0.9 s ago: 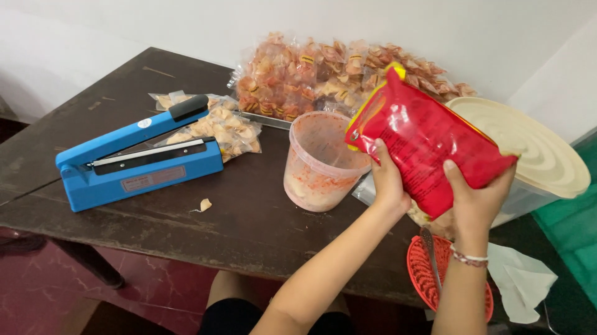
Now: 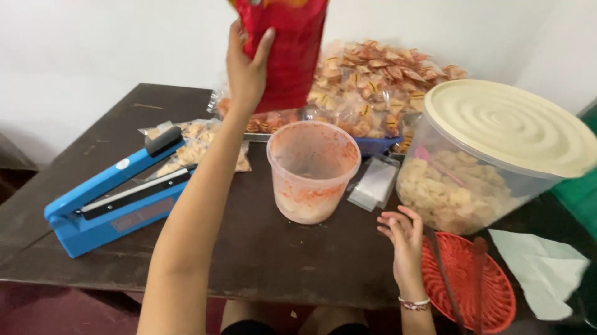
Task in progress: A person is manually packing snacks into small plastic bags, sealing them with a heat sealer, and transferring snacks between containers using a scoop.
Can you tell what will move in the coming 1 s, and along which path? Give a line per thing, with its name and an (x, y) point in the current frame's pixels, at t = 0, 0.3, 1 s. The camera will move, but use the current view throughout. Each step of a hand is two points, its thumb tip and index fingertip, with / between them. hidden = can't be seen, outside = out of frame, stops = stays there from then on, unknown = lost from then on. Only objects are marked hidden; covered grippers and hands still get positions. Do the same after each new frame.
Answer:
red seasoning packet: (285, 47) (253, 87) (276, 120)
left hand: (269, 33)/(259, 23) (240, 82)/(232, 78) (268, 119)/(264, 115)
right hand: (393, 219)/(397, 208) (351, 207)/(356, 196) (358, 218)/(369, 202)

